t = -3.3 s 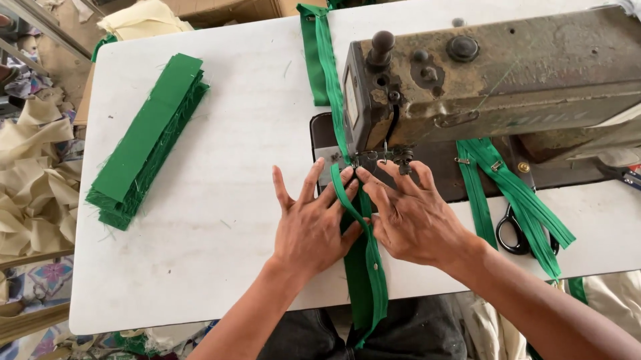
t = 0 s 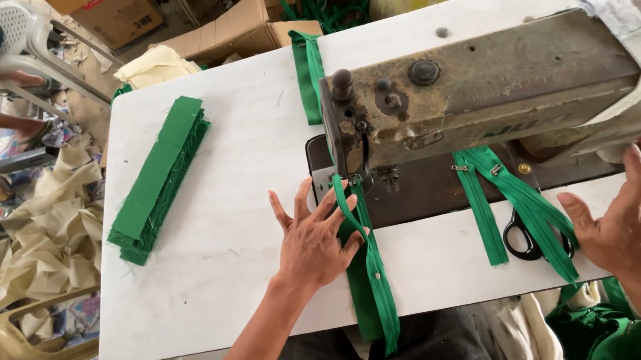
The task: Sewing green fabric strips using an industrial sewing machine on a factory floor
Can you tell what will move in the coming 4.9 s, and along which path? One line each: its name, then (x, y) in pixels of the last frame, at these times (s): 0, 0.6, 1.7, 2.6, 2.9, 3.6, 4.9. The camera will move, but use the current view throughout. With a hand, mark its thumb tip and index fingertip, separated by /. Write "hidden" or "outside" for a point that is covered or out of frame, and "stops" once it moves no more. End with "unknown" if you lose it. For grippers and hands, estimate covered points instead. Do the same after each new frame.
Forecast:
green zipper: (375, 264) (374, 262) (369, 270) (377, 252) (374, 253) (369, 259) (362, 255)
green fabric strip: (357, 263) (357, 261) (356, 268) (359, 260) (358, 259) (353, 256) (345, 244)
left hand: (360, 234)/(357, 201) (359, 231)/(355, 199) (351, 262)/(353, 246) (363, 262)/(346, 224) (361, 247)/(345, 239) (361, 261)/(357, 212) (364, 253)/(339, 181)

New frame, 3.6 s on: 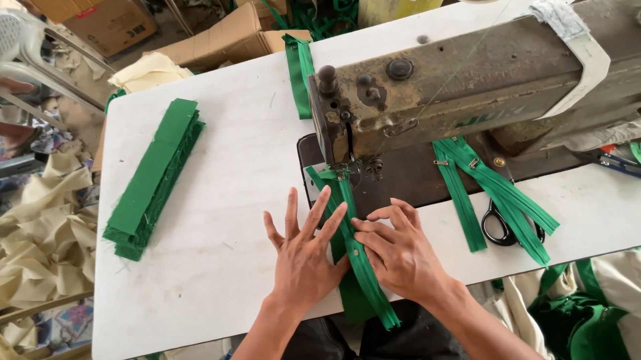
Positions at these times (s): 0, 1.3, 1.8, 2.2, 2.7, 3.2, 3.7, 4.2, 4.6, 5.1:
green zipper: (358, 250) (351, 247) (347, 250) (348, 247) (352, 248) (352, 241) (351, 240) (354, 238) stops
green fabric strip: (343, 248) (335, 237) (330, 237) (331, 237) (334, 233) (332, 224) (330, 217) (332, 217) (334, 213) (336, 211)
left hand: (350, 253)/(346, 205) (353, 246)/(329, 178) (352, 246)/(333, 178) (353, 248)/(330, 176) (353, 248)/(329, 174) (350, 235)/(326, 165) (339, 230)/(324, 170) (346, 239)/(333, 204) (339, 248)/(346, 214) (340, 244)/(348, 214)
right hand: (361, 242)/(356, 236) (353, 239)/(355, 235) (356, 238)/(352, 234) (356, 239)/(352, 235) (359, 236)/(349, 230) (360, 228)/(351, 219) (354, 221)/(345, 220) (378, 240)/(354, 229) unknown

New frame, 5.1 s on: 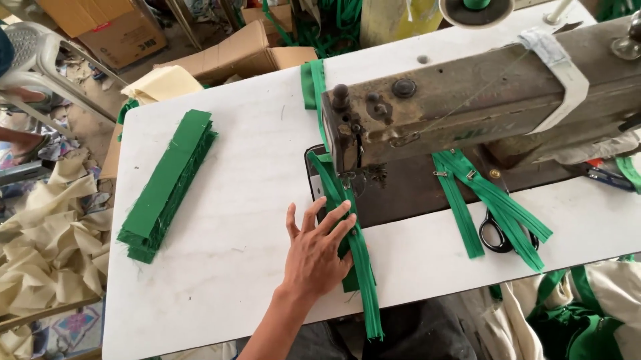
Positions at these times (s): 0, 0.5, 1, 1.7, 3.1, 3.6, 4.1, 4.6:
green zipper: (359, 243) (363, 241) (371, 236) (355, 240) (353, 240) (352, 238) (353, 230) (351, 216)
green fabric strip: (342, 220) (343, 227) (346, 228) (338, 226) (336, 223) (334, 219) (336, 213) (333, 199)
left hand: (345, 252)/(353, 223) (350, 238)/(345, 223) (357, 231)/(352, 229) (334, 192)/(331, 194) (345, 258)/(333, 214) (348, 262)/(343, 209) (349, 254)/(343, 205) (348, 245)/(344, 204)

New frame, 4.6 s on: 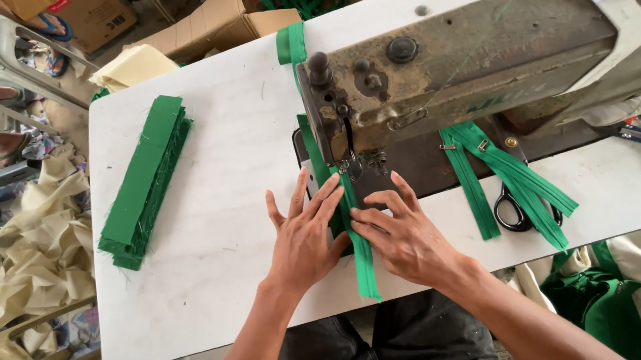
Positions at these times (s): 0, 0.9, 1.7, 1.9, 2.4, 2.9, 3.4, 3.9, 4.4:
green zipper: (349, 202) (340, 178) (331, 167) (334, 176) (336, 176) (334, 173) (327, 159) (332, 179) (333, 176)
green fabric strip: (327, 185) (319, 163) (315, 158) (315, 159) (316, 157) (314, 156) (312, 151) (314, 163) (313, 160)
left hand: (348, 234)/(340, 189) (339, 215)/(335, 176) (340, 205)/(338, 185) (337, 205)/(338, 184) (340, 207)/(342, 191) (339, 200)/(341, 190) (335, 184)/(332, 190) (331, 214)/(335, 200) (332, 235)/(340, 197)
right hand: (371, 230)/(355, 226) (361, 207)/(358, 208) (356, 201)/(357, 203) (356, 196)/(352, 194) (357, 201)/(349, 188) (357, 191)/(351, 192) (350, 173)/(355, 179) (356, 201)/(354, 202) (362, 223)/(350, 208)

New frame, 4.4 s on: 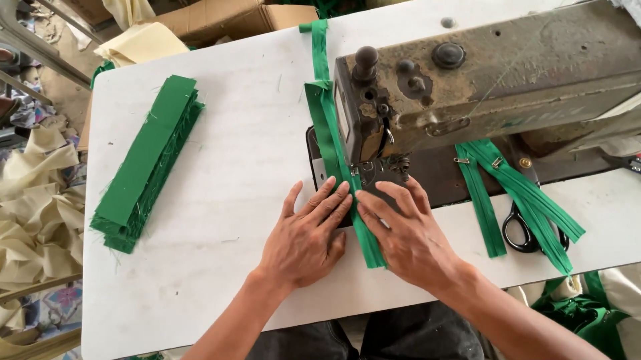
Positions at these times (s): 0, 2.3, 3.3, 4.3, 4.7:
green zipper: (348, 175) (341, 161) (352, 175) (349, 166) (342, 154)
green fabric strip: (330, 157) (328, 149) (335, 159) (332, 158) (326, 141)
left hand: (340, 234)/(352, 197) (366, 203)/(351, 181) (370, 221)/(358, 207) (367, 213)/(356, 198) (362, 198)/(350, 186)

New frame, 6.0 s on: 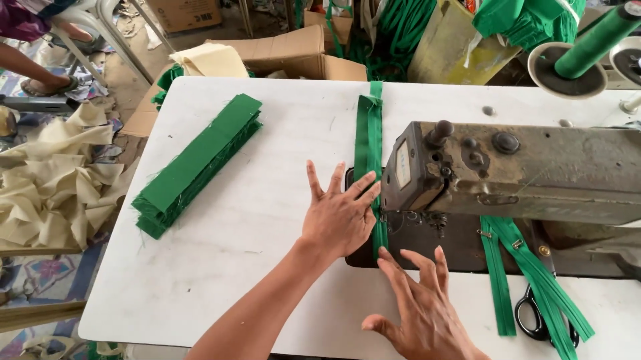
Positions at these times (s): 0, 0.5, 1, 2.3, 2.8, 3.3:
green zipper: (377, 178) (371, 151) (377, 143) stops
green fabric strip: (363, 165) (359, 141) (361, 122) stops
green fabric strip: (197, 155) (197, 155) (207, 142) (311, 233) (349, 280) (340, 283)
green zipper: (541, 276) (541, 276) (541, 276) (541, 276) (541, 276) (557, 267)
left hand: (373, 208)/(379, 182) (376, 183)/(374, 154) (220, 164)/(204, 144) (328, 250)/(318, 215) (359, 294)/(341, 258) (347, 301)/(335, 269)
right hand: (366, 320)/(379, 259) (367, 291)/(381, 242) (376, 283)/(387, 248) outside/(316, 314) (500, 286)/(502, 273) (563, 268)/(549, 268)

